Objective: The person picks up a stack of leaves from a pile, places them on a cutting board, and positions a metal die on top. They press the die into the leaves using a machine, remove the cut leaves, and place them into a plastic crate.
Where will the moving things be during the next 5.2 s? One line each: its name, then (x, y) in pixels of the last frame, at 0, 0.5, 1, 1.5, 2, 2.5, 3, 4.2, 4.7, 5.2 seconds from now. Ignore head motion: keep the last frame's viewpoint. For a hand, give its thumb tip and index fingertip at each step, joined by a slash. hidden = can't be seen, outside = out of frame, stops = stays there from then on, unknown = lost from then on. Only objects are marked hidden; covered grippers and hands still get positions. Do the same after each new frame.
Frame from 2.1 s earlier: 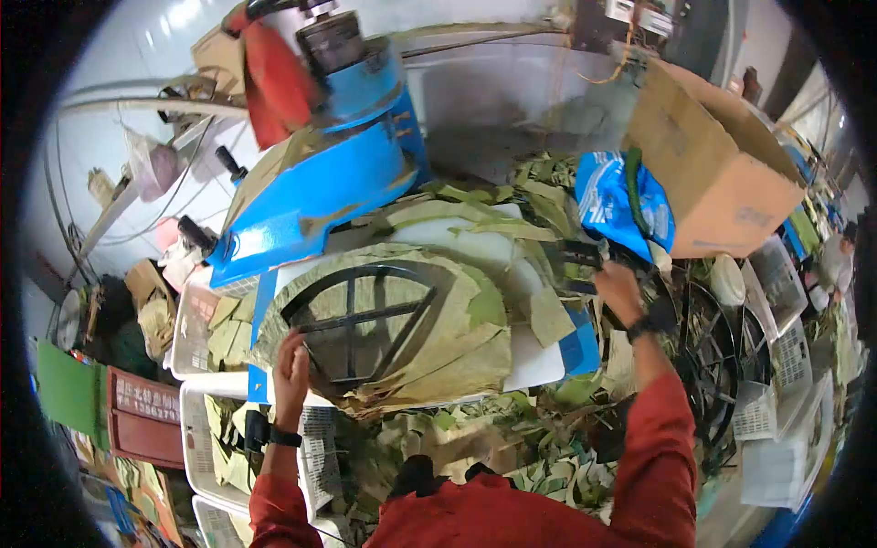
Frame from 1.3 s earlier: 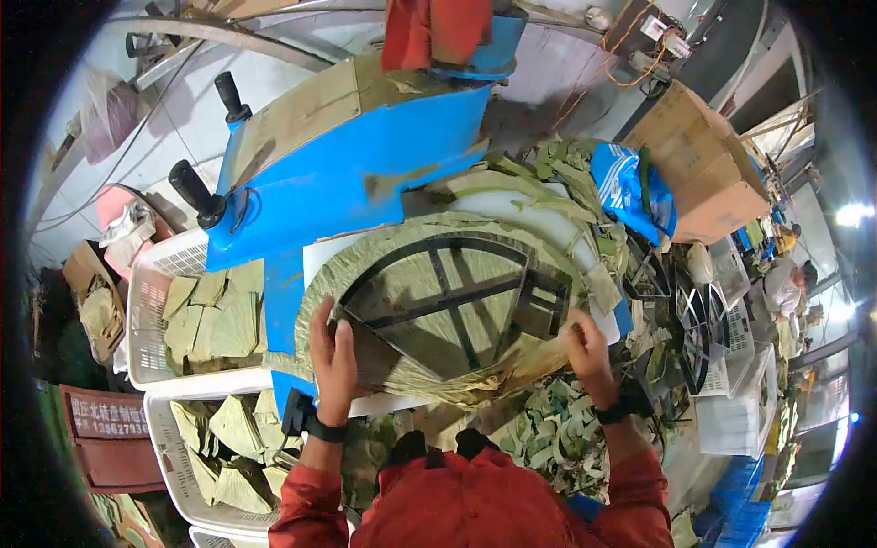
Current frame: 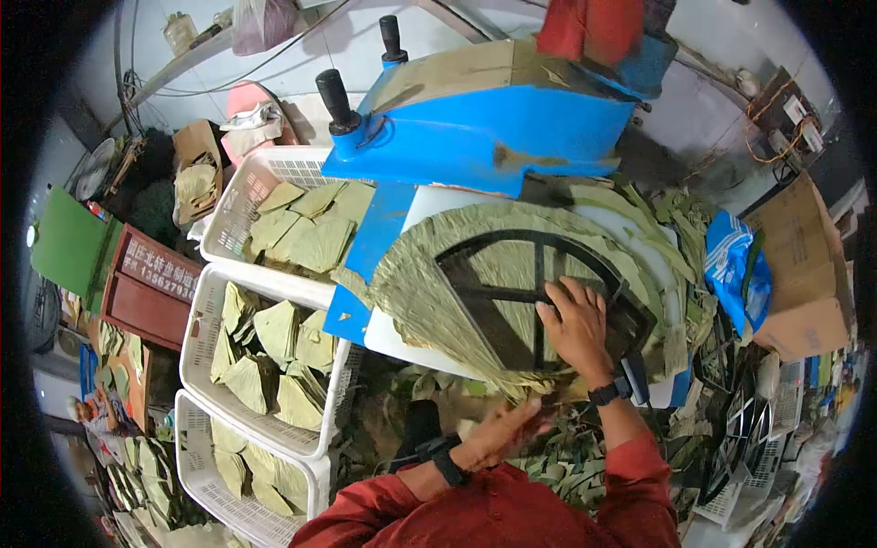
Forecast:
blue press swing arm: (480, 121) (480, 121) (477, 143) (503, 209) (529, 228) (572, 245) (560, 252) (485, 128) stops
large fan-shaped stack of leaves: (507, 299) (531, 288) stops
bunch of leaf offcuts: hidden hidden hidden hidden hidden hidden hidden (528, 382) (516, 301) (549, 288)
left hand: (531, 406)/(542, 411) (284, 106)/(297, 95) (319, 84)/(334, 103) (512, 304)/(494, 285) (381, 229)/(410, 212) (468, 292)/(491, 251) (474, 307)/(480, 239) (491, 383)/(531, 384) (531, 379)/(541, 368) (590, 341)/(612, 324)
right hand: (542, 309)/(551, 288) (542, 359)/(550, 333) (520, 420)/(531, 391) (524, 432)/(536, 405) (672, 390)/(659, 366) (709, 369)/(696, 345) (696, 367)/(692, 335) (567, 407)/(573, 366) (580, 350)/(597, 304) (587, 355)/(614, 300)

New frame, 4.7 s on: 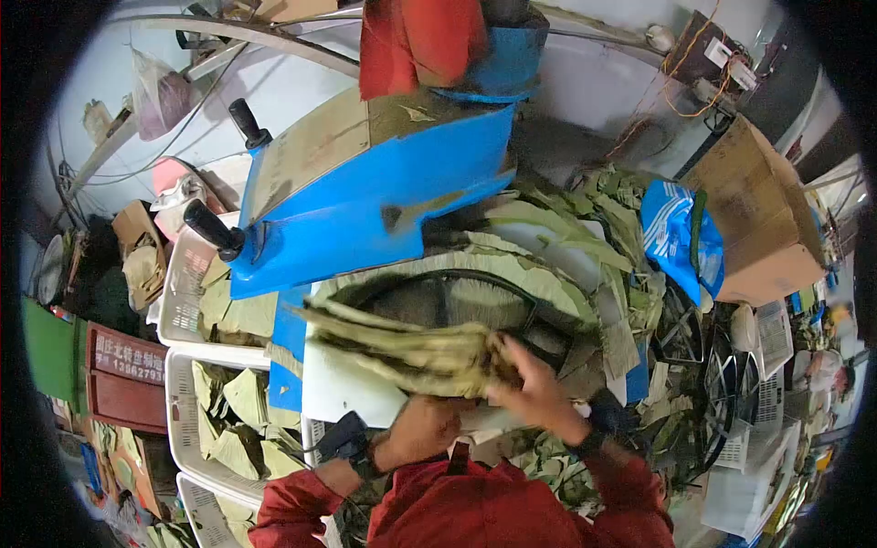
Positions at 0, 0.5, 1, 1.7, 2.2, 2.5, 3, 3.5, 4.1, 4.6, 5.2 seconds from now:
fan-shaped black metal die: (441, 301) (441, 301) (441, 301) (441, 301) (441, 301) (441, 301) (441, 301) (441, 301) (441, 301) (441, 301) (421, 322)
small rectangular metal die: (545, 342) (545, 342) (545, 342) (545, 342) (529, 368) (535, 356) (510, 347) (667, 411) hidden hidden hidden
bunch of leaf offcuts: (418, 353) (424, 359) (733, 350) hidden hidden hidden hidden hidden hidden hidden hidden
small rectangular stack of leaves: hidden hidden hidden hidden hidden (535, 359) (535, 359) (535, 359) (515, 401) (734, 340) hidden
left hand: (453, 423)/(462, 410) (505, 376)/(529, 350) (493, 366)/(513, 361) (494, 373)/(498, 354) (442, 407)/(446, 389) (489, 417)/(490, 386) (536, 412)/(526, 408) (529, 458)/(528, 443) (509, 440)/(514, 433) (632, 435)/(632, 418) (446, 423)/(437, 408)
right hand: (491, 391)/(504, 337) (495, 398)/(514, 336) (766, 414)/(763, 403) (719, 495)/(723, 486) (540, 354)/(535, 344) (555, 329)/(558, 320) (556, 351)/(559, 346) (684, 399)/(684, 394) (519, 408)/(522, 376) (761, 349)/(756, 322) (666, 323)/(659, 308)

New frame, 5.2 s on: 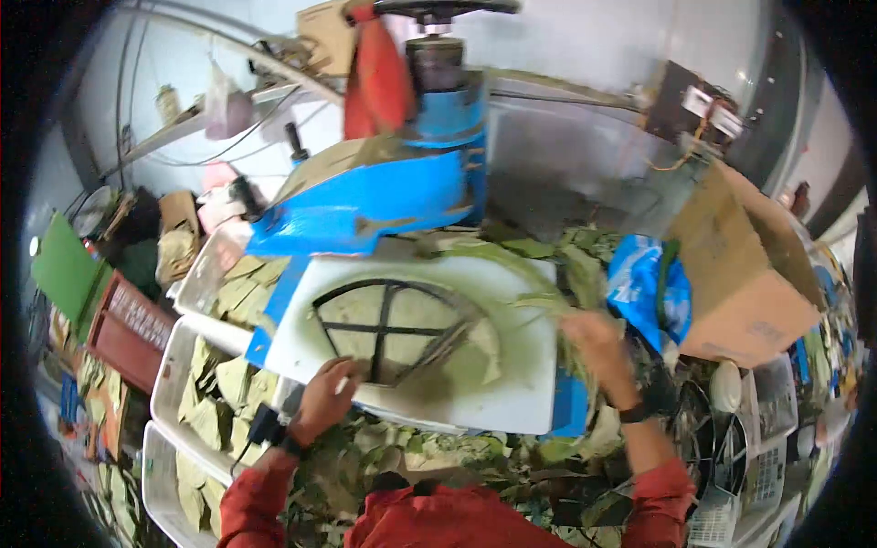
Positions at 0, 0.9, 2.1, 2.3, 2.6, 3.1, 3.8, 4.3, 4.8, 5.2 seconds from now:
fan-shaped black metal die: (384, 329) (466, 383) (611, 511) (616, 498) (622, 470) stops
small rectangular metal die: hidden hidden (606, 455) (599, 340) (577, 343) stops
large fan-shaped stack of leaves: (384, 329) (384, 329) (384, 329) (384, 329) (384, 329) (384, 329) (384, 329) (384, 329) (400, 333) (401, 343)
small rectangular stack of leaves: (606, 425) (606, 425) (606, 425) (606, 425) (606, 425) (606, 425) (604, 417) (798, 250) hidden hidden
left hand: (356, 380)/(354, 368) (336, 381)/(358, 356) (623, 432)/(630, 432) (592, 359)/(596, 353) (568, 346)/(573, 336) (557, 367)/(565, 351) (483, 393)/(493, 377) (446, 377)/(454, 360) (377, 309)/(374, 280) (387, 315)/(385, 289)
right hand: (572, 330)/(568, 319) (470, 416)/(485, 405) (607, 541)/(612, 543) (611, 511)/(623, 509) (615, 484)/(635, 472) (587, 430)/(607, 421) (598, 432)/(608, 423) (790, 283)/(798, 267) (570, 419)/(566, 413) (419, 424)/(411, 421)

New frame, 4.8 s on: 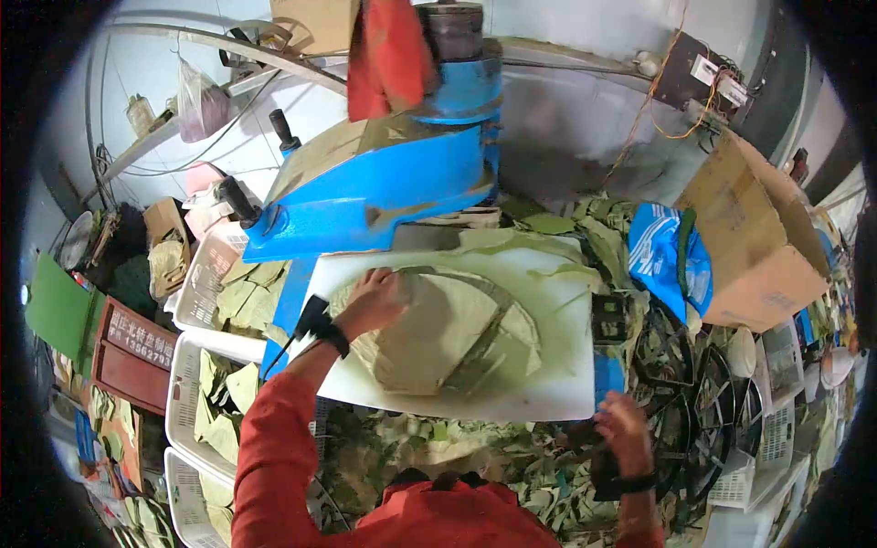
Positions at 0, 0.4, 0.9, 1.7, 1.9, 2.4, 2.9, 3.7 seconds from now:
large fan-shaped stack of leaves: (428, 329) (430, 340) (488, 416) (250, 463) (222, 502) (211, 543) (237, 547) hidden
left hand: (401, 307)/(394, 275) (413, 311)/(405, 282) (337, 350)/(350, 341) (244, 479)/(245, 471) (225, 523)/(227, 520) (274, 546)/(282, 545) (255, 541)/(260, 535) unknown
right hand: (618, 403)/(612, 396) (469, 428)/(456, 424) (523, 453)/(516, 440) (248, 448)/(248, 433) (210, 475)/(211, 468) (198, 522)/(200, 515) (218, 517)/(221, 517) unknown

